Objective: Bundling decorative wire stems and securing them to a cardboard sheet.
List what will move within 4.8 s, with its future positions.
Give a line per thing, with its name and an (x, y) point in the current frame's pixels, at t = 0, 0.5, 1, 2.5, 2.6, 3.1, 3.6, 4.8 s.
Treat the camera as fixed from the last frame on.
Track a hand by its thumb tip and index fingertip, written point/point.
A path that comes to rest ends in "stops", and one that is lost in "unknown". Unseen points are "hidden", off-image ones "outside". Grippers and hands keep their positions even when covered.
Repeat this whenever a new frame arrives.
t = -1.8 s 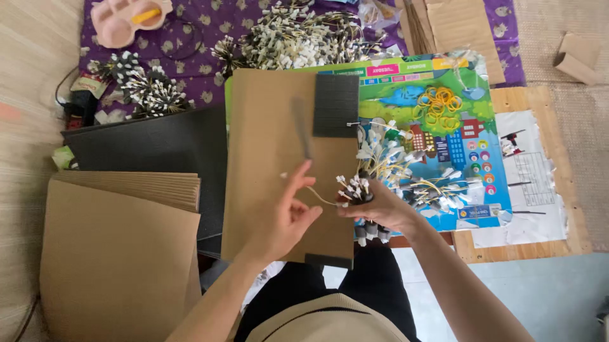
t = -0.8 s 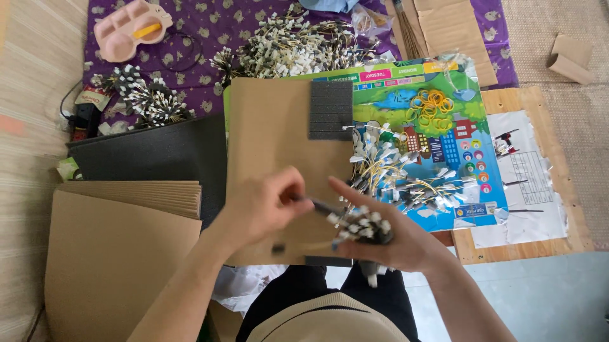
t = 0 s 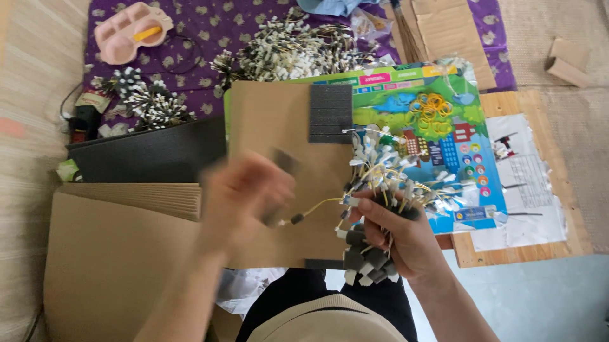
bundle of foam-wrapped wires: (377, 237) (381, 237) (370, 247) (384, 249) (386, 244) (387, 245) (389, 240) (386, 246)
gray foam strip: (280, 181) (340, 204) hidden (336, 217) (342, 218) (349, 210) (338, 208) hidden
yellow wire with white connectors: (316, 206) (318, 190) (321, 180) hidden hidden (314, 196) (309, 193) (327, 197)
left hand: (281, 174)/(283, 179) (344, 211)/(331, 228) (339, 202)/(325, 220) (328, 213)/(335, 182) (331, 231)/(340, 202) (332, 228)/(347, 225) (333, 232)/(342, 186) (344, 239)/(337, 249)
right hand: (360, 203)/(353, 195) (357, 211)/(357, 208) (338, 239)/(345, 224) (348, 236)/(352, 226) (355, 226)/(359, 222) (369, 218)/(367, 213) (351, 233)/(358, 226) (368, 215)/(364, 221)

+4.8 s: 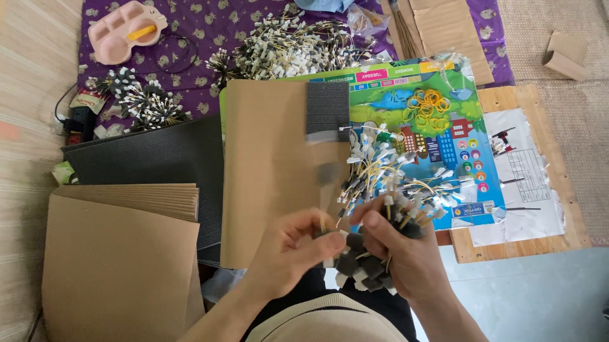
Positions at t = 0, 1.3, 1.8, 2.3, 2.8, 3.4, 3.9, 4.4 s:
bundle of foam-wrapped wires: (385, 245) (390, 200) (348, 238) (353, 238) (355, 238) (367, 231) (381, 236) (380, 237)
gray foam strip: (326, 263) (326, 263) (326, 263) (324, 262) (294, 305) (321, 214) (319, 220) (322, 212)
yellow wire with white connectors: hidden (346, 175) (298, 234) (302, 215) (296, 220) (317, 167) (310, 167) (314, 164)
left hand: (343, 239)/(335, 249) (332, 177)/(327, 186) (277, 251)/(282, 252) (308, 282)/(310, 267) (283, 282)/(273, 293) (319, 207)/(319, 206) (334, 206)/(324, 221) (338, 203)/(326, 220)
right hand: (366, 214)/(362, 220) (376, 185)/(377, 170) (319, 232)/(328, 231) (325, 227)/(339, 218) (322, 231)/(323, 234) (343, 200)/(335, 191) (352, 210)/(339, 187) (351, 210)/(352, 202)

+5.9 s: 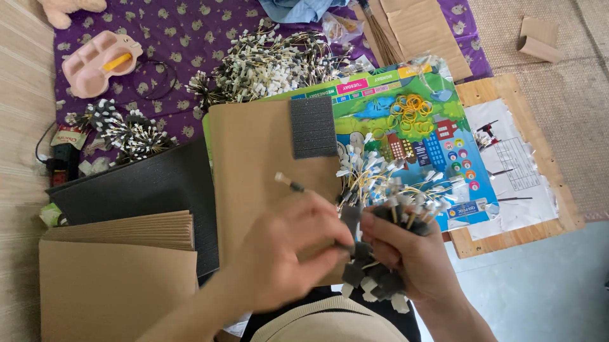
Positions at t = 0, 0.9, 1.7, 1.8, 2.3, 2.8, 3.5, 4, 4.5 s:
bundle of foam-wrapped wires: (390, 252) (389, 254) (386, 265) (387, 265) (390, 253) (419, 222) (337, 247) (334, 235) (353, 230)
brown backing sheet with gray foam: (277, 192) (277, 192) (277, 192) (277, 192) (277, 192) (277, 192) (277, 192) (289, 182) (288, 185)
gray foam strip: (349, 226) (344, 210) (337, 237) (336, 243) hidden hidden hidden hidden hidden
gray foam strip: hidden hidden hidden hidden hidden hidden hidden (336, 157) (290, 173)
yellow wire with white connectors: (309, 194) (301, 191) (291, 235) (289, 240) hidden hidden hidden hidden hidden
yellow wire with white connectors: hidden hidden hidden hidden hidden (355, 195) (298, 267) (297, 248) (307, 223)
left hand: (344, 249)/(348, 243) (343, 236)/(348, 189) (342, 255)/(344, 228) (343, 257)/(339, 235) (371, 279)/(348, 282) (357, 195)/(353, 195) (311, 174)/(291, 156) (340, 157)/(343, 151) (306, 145)/(306, 123)
right hand: (365, 221)/(368, 219) (358, 232)/(367, 218) (355, 234)/(360, 248) (355, 237)/(354, 244) (362, 243)/(375, 238) (400, 201)/(399, 190) (314, 251)/(319, 250) (314, 227)/(315, 226) (331, 213)/(333, 213)

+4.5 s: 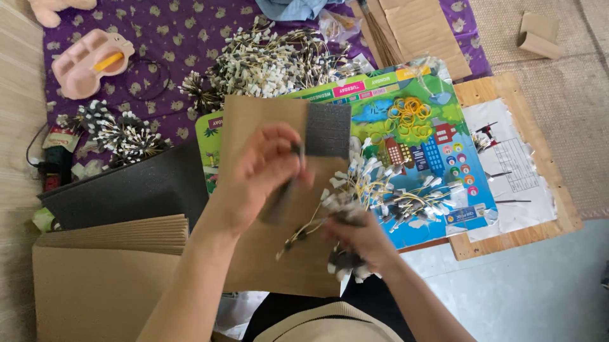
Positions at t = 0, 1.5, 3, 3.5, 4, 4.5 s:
bundle of foam-wrapped wires: (349, 239) (389, 258) (414, 272) (409, 279) (408, 279) (394, 270)
gray foam strip: (282, 190) (344, 223) (365, 238) (357, 235) (354, 245) hidden
yellow wire with white connectors: (303, 233) hidden (324, 222) (324, 213) (308, 237) (354, 247)
left hand: (298, 162)/(298, 138) (343, 236)/(338, 239) (350, 268)/(361, 268) (355, 270)/(361, 213) (356, 268)/(365, 228) (361, 281)/(335, 296)
right hand: (327, 223)/(328, 222) (362, 231)/(372, 226) (390, 241)/(390, 231) (374, 259)/(382, 245) (377, 249)/(375, 240) (366, 242)/(339, 225)

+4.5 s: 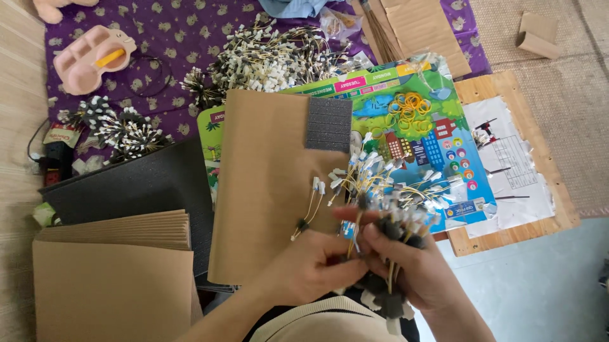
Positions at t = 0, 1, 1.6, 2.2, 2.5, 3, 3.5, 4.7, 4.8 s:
bundle of foam-wrapped wires: (395, 255) (360, 218) (365, 223) (319, 228) (321, 220) (368, 225) (380, 238) (389, 251) (390, 257)
gray foam strip: hidden hidden hidden (333, 149) (350, 112) (316, 202) (341, 204) (338, 217) (334, 223)
yellow wire with white connectors: hidden (316, 211) (309, 215) (292, 221) (285, 223) (306, 177) (320, 186) (306, 206) (300, 236)
left hand: (363, 265)/(337, 280) (307, 225)/(305, 223) (302, 175)/(301, 165) (348, 140)/(345, 140) (346, 111)/(355, 101) (320, 201)/(315, 158) (344, 202)/(332, 170) (307, 205)/(326, 204) (317, 210)/(326, 192)
right hand: (367, 227)/(340, 213) (333, 201)/(332, 194) (335, 218)/(331, 194) (312, 218)/(314, 221) (318, 216)/(311, 176) (347, 200)/(338, 183) (354, 213)/(359, 209) (377, 228)/(367, 214) (372, 243)/(364, 237)

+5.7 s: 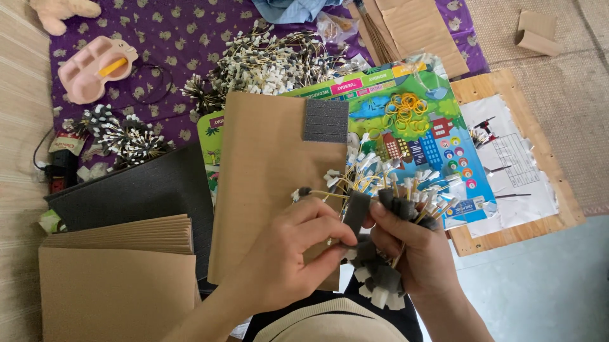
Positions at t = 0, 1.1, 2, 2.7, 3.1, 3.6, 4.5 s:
bundle of foam-wrapped wires: (395, 247) (393, 254) (388, 248) (380, 243) (349, 228) (312, 222) (322, 220)
gray foam strip: (355, 213) (345, 212) (335, 243) hidden hidden hidden hidden
yellow wire with white connectors: (325, 194) (304, 209) (327, 192) hidden hidden hidden hidden
yellow wire with white connectors: hidden (279, 219) (279, 219) (288, 211) (303, 236) (281, 236) (294, 242)
left hand: (345, 246)/(353, 241) (345, 238)/(350, 194) (349, 242)/(343, 254) (293, 215)/(279, 218) (309, 241)/(306, 238) (326, 155)/(303, 141) (366, 113)/(374, 107)
right hand: (375, 205)/(380, 215) (362, 222)/(375, 228) (363, 212)/(355, 220) (357, 222)/(371, 234) (325, 214)/(330, 225) (281, 220)/(297, 174) (305, 219)/(307, 191)

